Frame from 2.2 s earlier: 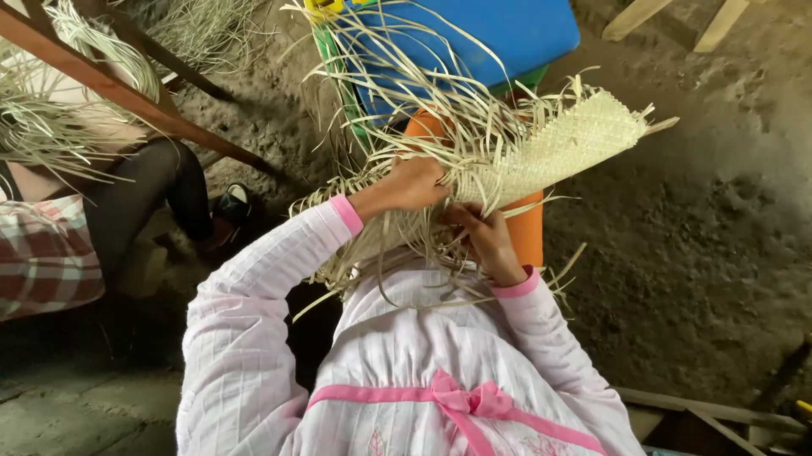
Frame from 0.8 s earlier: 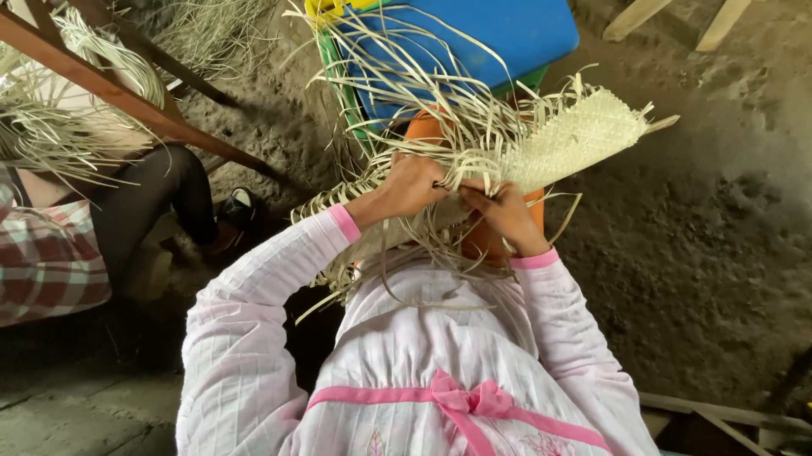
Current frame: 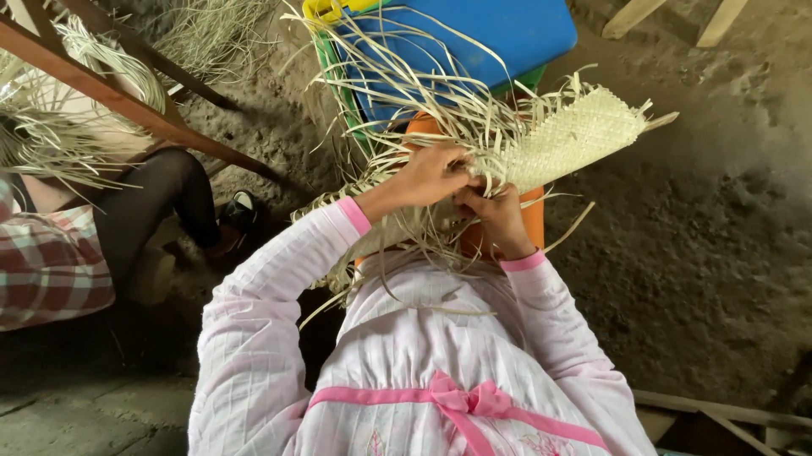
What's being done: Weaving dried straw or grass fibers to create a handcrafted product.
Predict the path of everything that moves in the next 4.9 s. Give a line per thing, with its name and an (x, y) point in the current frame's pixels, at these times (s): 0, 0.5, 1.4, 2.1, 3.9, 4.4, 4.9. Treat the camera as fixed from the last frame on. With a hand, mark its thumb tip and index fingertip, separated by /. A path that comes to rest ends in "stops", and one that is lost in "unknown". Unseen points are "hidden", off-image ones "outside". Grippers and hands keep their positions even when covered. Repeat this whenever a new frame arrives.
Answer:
partly woven straw mat: (482, 180) (481, 179) (478, 181) (475, 186) (481, 185) (476, 191) (478, 198)
left hand: (465, 180)/(468, 179) (454, 191)/(442, 168) (452, 187)/(430, 189) (461, 203)/(440, 199) (461, 181)/(442, 178) (468, 171)/(451, 179) (493, 88)/(468, 104)
right hand: (452, 189)/(458, 186) (451, 186)/(459, 181) (443, 211)/(447, 207) (638, 266)/(508, 209) (675, 311)/(683, 303) (514, 231)/(510, 224) (442, 233)/(443, 233)

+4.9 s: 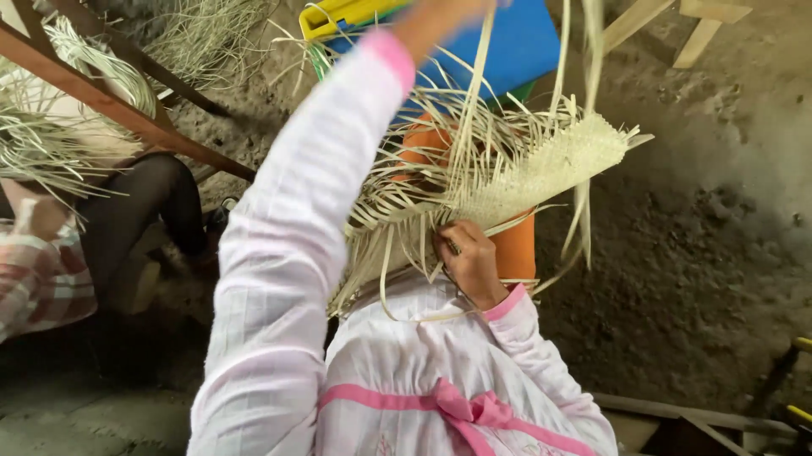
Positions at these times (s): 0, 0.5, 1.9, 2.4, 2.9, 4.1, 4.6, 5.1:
partly woven straw mat: (476, 203) (473, 200) (460, 202) (462, 201) (456, 202) (474, 196) stops
left hand: (492, 98)/(468, 112) (424, 154)/(423, 170) (201, 124)/(205, 90) (367, 170)/(379, 153) (363, 171)/(374, 159) (447, 196)/(452, 201) (449, 198)/(462, 200) (453, 181)/(457, 182)
right hand: (440, 237)/(441, 237) (460, 224)/(457, 212) (443, 203)/(441, 193) (483, 203)/(480, 197) (465, 207)/(464, 201) (452, 221)/(461, 212) (452, 220)/(465, 210) (448, 222)/(466, 198)

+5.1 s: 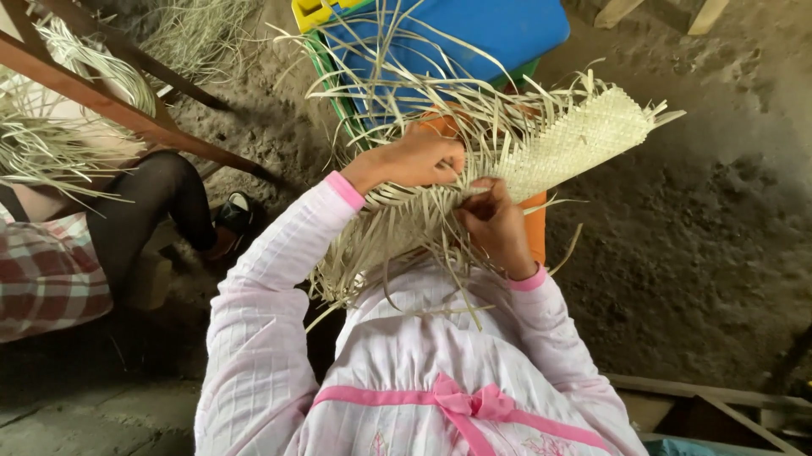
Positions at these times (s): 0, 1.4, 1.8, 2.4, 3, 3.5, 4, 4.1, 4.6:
right hand: (452, 215)/(470, 189) (413, 179)/(417, 164) (506, 106)/(496, 108) (546, 139)/(546, 133) (479, 199)/(478, 194) (465, 199)/(463, 194) (442, 180)/(438, 176) (437, 179)/(434, 170) (429, 193)/(434, 183)

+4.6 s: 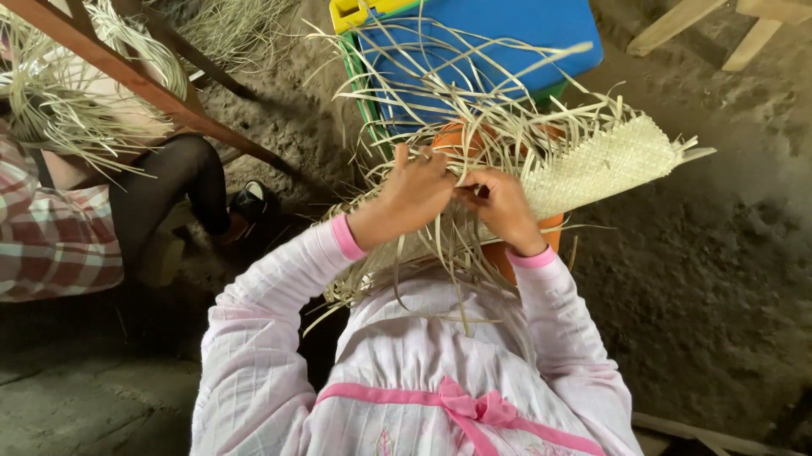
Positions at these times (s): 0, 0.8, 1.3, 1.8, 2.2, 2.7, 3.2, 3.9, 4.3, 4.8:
left hand: (449, 191)/(442, 190) (372, 157)/(372, 153) (442, 186)/(431, 192) (436, 181)/(425, 190) (442, 181)/(433, 191) (445, 191)/(440, 196) (451, 193)/(444, 195) (449, 197)/(446, 203) (439, 201)/(434, 206) (443, 199)/(445, 204)
right hand: (449, 197)/(454, 187) (450, 188)/(452, 183) (452, 179)/(459, 173) (448, 179)/(458, 176) (445, 204)/(440, 210) (439, 221)/(438, 221) (452, 210)/(453, 206) (454, 209)/(449, 211) (507, 172)/(498, 177) (461, 192)/(460, 186)

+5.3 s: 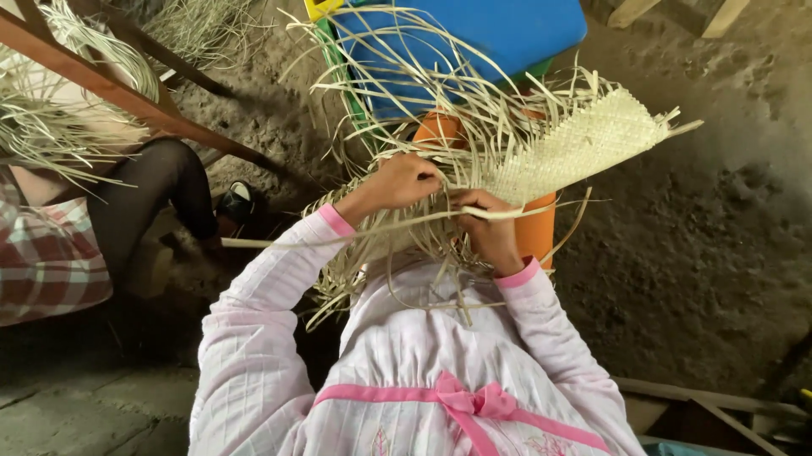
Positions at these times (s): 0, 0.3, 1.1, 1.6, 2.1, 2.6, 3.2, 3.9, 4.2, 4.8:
left hand: (437, 182)/(436, 194) (449, 182)/(444, 189) (449, 187)/(437, 194) (451, 187)/(438, 199) (442, 191)/(435, 195) (445, 190)/(433, 194) (455, 181)/(432, 196) stops
right hand: (450, 213)/(451, 204) (448, 213)/(448, 202) (456, 200)/(462, 211) (449, 205)/(450, 212) (477, 177)/(477, 178) (462, 176)/(463, 175) (451, 226)/(456, 224) (453, 213)/(457, 212) (460, 227)/(468, 227) (456, 215)/(455, 222)

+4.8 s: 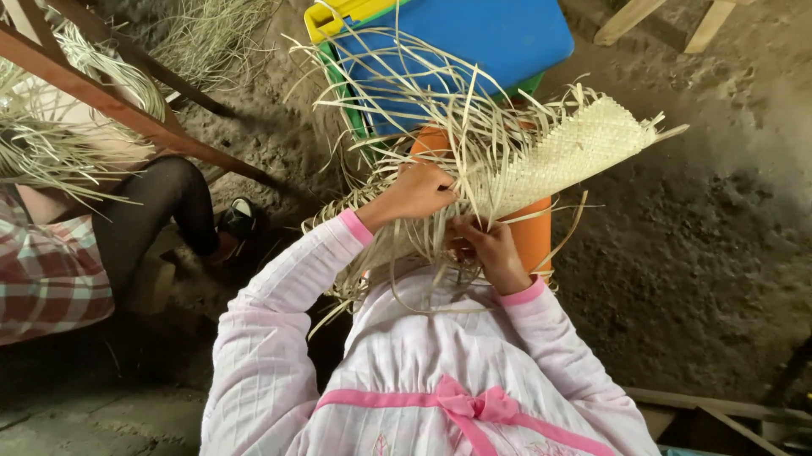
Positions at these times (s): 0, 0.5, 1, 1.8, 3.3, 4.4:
left hand: (449, 194)/(434, 205) (446, 200)/(435, 203) (452, 198)/(433, 206) (453, 191)/(433, 205) (450, 201)/(441, 205) (467, 194)/(440, 203)
right hand: (453, 220)/(452, 227) (490, 177)/(491, 174) (457, 195)/(470, 206) (455, 222)/(459, 216) (475, 195)/(478, 194) (455, 226)/(461, 217)

